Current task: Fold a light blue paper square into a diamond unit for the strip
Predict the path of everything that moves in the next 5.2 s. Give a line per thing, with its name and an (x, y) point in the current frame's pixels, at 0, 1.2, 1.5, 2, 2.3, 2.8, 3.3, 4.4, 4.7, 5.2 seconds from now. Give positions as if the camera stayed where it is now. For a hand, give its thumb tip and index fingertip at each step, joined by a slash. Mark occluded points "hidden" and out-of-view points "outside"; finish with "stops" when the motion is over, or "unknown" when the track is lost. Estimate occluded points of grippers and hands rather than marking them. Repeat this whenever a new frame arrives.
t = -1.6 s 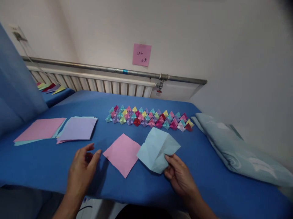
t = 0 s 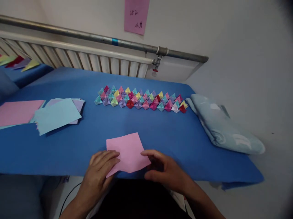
left hand: (113, 166)/(120, 159) (110, 157)/(106, 143) (111, 159)/(112, 151) (112, 159)/(113, 152) (110, 160)/(112, 152) (116, 162)/(131, 155) (112, 168)/(127, 158) (121, 168)/(128, 166) (121, 167)/(126, 165) (125, 165)/(128, 164)
right hand: (146, 170)/(141, 154) (139, 150)/(136, 146) (138, 150)/(135, 152) (138, 150)/(136, 153) (138, 150)/(136, 153) (137, 151)/(136, 154) (136, 175)/(132, 159) (138, 153)/(135, 143) (144, 167)/(137, 162) (143, 158)/(139, 157)

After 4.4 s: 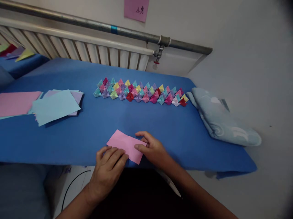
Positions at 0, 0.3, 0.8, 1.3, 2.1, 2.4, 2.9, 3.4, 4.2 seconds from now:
pink paper square: (126, 146) (123, 144) (122, 142) (122, 141) (122, 140) (122, 140) (122, 140) (123, 144) (130, 154)
left hand: (122, 158)/(128, 156) (121, 157)/(126, 155) (125, 155)/(128, 154) (124, 151)/(124, 151) (124, 147)/(122, 149) (125, 147)/(122, 149) (118, 151)/(130, 146) (124, 164)/(127, 154) (124, 167)/(129, 165)
right hand: (138, 143)/(135, 135) (143, 156)/(136, 152) (143, 148)/(139, 148) (142, 145)/(140, 148) (143, 144)/(142, 148) (143, 144)/(142, 148) (145, 145)/(144, 146) (141, 153)/(134, 147) (133, 165)/(130, 164)

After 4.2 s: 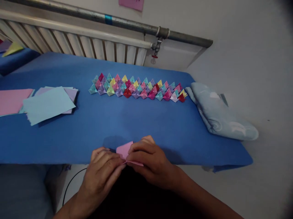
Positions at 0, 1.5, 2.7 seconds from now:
pink paper square: (127, 152) (126, 149) (126, 144)
left hand: (121, 165)/(126, 163) (119, 160)/(124, 156) (121, 150)/(118, 150)
right hand: (129, 163)/(126, 163) (135, 161)/(133, 157) (139, 152)/(140, 154)

